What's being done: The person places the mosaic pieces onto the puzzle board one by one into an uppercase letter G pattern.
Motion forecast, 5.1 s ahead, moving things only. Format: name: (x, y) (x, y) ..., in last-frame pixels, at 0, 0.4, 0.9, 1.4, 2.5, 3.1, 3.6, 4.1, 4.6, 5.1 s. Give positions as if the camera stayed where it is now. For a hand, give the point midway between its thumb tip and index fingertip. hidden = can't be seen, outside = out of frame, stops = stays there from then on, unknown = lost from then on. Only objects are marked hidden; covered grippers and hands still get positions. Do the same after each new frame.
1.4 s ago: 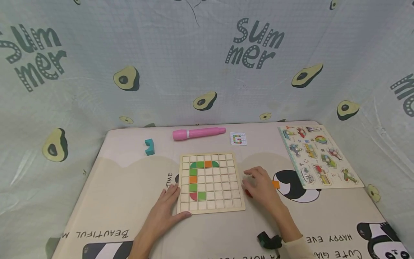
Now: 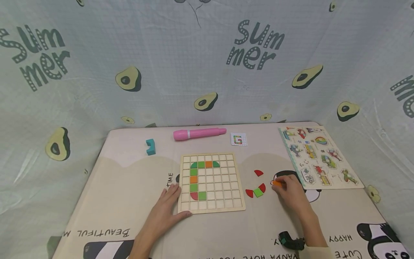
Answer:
orange square mosaic piece: (277, 184) (279, 185) (272, 178) (254, 175) (217, 190) (211, 195) stops
right hand: (272, 185) (273, 186) (269, 178) (251, 176) (214, 190) (209, 194) (209, 194) (215, 189) (230, 180) (248, 173)

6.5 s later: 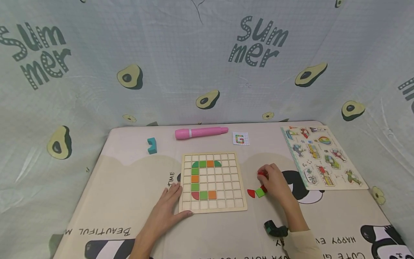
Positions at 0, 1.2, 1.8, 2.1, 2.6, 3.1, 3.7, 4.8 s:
red quarter-circle mosaic piece: (262, 175) (233, 182) (221, 193) stops
right hand: (255, 175) (229, 181) (217, 193) (216, 194) (216, 194) (225, 188) (243, 184) (258, 193)

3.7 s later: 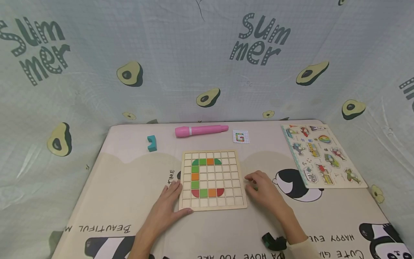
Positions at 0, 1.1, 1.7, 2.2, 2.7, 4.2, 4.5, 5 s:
green square mosaic piece: hidden (260, 191) (259, 189) (249, 181) (232, 182) (219, 184) stops
right hand: (244, 183) (258, 192) (258, 189) (248, 181) (231, 181) (219, 183) (223, 182) (235, 180)

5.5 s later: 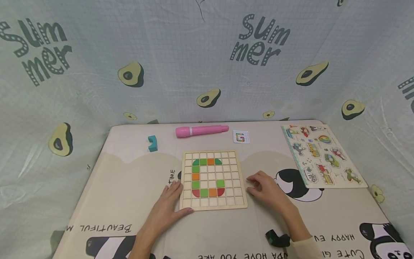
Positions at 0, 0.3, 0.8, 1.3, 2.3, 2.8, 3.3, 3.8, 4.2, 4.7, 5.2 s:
red quarter-circle mosaic piece: (250, 189) (251, 190) (252, 188) (247, 179) (220, 175) (213, 176) stops
right hand: (244, 185) (246, 189) (246, 190) (241, 181) (217, 174) (210, 176) (210, 176) (216, 174) (229, 175) (244, 177) (257, 182)

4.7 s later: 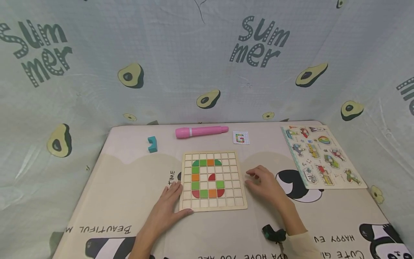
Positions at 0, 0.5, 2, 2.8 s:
red quarter-circle mosaic piece: (269, 188) (269, 188) (260, 177) (231, 172)
right hand: (243, 178) (257, 183) (255, 179) (228, 174)

